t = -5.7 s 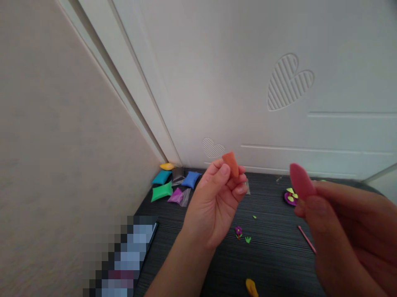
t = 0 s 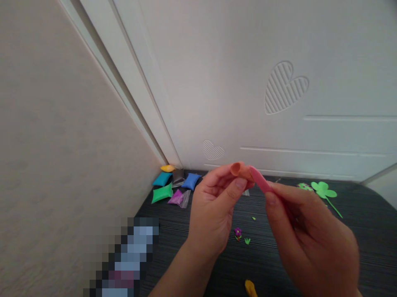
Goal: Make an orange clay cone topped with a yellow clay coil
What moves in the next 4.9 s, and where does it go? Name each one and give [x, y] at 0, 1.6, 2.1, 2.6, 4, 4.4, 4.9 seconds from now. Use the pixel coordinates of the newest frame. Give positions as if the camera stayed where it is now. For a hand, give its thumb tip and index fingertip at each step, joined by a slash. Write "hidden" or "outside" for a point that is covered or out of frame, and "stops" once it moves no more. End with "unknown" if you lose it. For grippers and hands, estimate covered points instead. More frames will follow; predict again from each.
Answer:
orange clay cone: [241, 172] [242, 182] [246, 176] [252, 174] [270, 193] stops
pink plastic clay knife: [262, 182] [282, 246] stops
left hand: [244, 178]/[241, 165] [243, 182]/[246, 176] [245, 175]/[248, 170] [246, 171]/[253, 165] [271, 198]/[272, 181] [266, 193]/[266, 177] [270, 196]/[269, 177]

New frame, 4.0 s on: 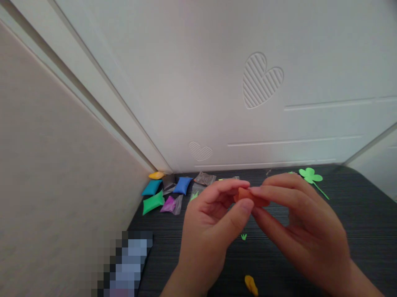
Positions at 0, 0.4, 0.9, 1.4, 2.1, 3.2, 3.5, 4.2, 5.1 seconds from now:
orange clay cone: [249, 196] [247, 193] [247, 196] [263, 198] [278, 296] outside [270, 296] [262, 289] [260, 287]
yellow clay piece: [251, 285] [251, 285] [251, 285] [251, 285] [259, 291] [260, 292] [260, 292] [236, 258] [246, 240]
left hand: [250, 202]/[249, 185] [247, 196]/[244, 180] [250, 199]/[246, 179] [243, 194]/[240, 176] outside/[265, 281] unknown
right hand: [256, 207]/[251, 196] [254, 203]/[249, 192] [253, 203]/[249, 190] [275, 216]/[273, 209] outside outside outside outside [249, 247]/[246, 244]

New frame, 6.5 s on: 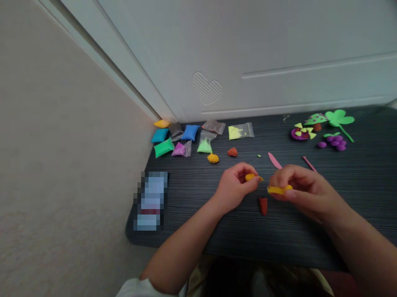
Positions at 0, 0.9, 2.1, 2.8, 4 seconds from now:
orange clay cone: [263, 205] [263, 205] [263, 205] [263, 205] [222, 197]
yellow clay piece: [279, 190] hidden [289, 155] [275, 173] hidden
small yellow clay lump: [251, 177] [237, 161] [238, 162] hidden [221, 173]
left hand: [263, 180]/[257, 176] [238, 157]/[236, 156] [235, 156]/[236, 161] [253, 188]/[244, 185] [226, 205]/[226, 199]
right hand: [284, 193]/[283, 192] [285, 158]/[274, 152] [291, 150]/[280, 148] [273, 176]/[271, 167] [249, 203]/[246, 191]

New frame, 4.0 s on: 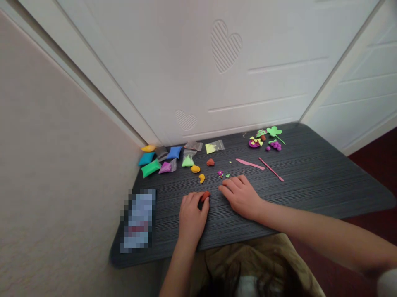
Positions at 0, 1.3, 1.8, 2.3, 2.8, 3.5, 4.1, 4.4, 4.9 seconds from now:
yellow clay piece: hidden hidden hidden hidden hidden hidden [245, 197] [244, 196] [243, 207]
left hand: [207, 199]/[208, 196] [203, 200]/[204, 194] [204, 199]/[202, 192] [196, 201]/[196, 191] [199, 199]/[198, 191] [199, 199]/[197, 191] [198, 201]/[199, 191] [198, 200]/[199, 191] [205, 201]/[204, 194]
right hand: [224, 194]/[220, 186] [218, 193]/[215, 183] [218, 184]/[216, 174] [219, 181]/[217, 172] unknown

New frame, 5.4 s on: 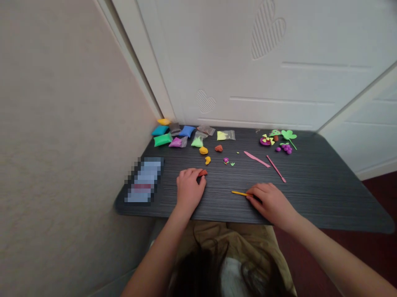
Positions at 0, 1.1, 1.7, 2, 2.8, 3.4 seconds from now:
left hand: [203, 177]/[204, 171] [187, 173]/[189, 167] [188, 171]/[189, 167] [190, 171]/[189, 167] [191, 171]/[190, 168] [191, 171]/[192, 165]
right hand: [248, 197]/[247, 196] [226, 162]/[227, 154] [216, 181]/[214, 172] [216, 179]/[215, 170] [215, 176]/[214, 167] [227, 154]/[229, 146]

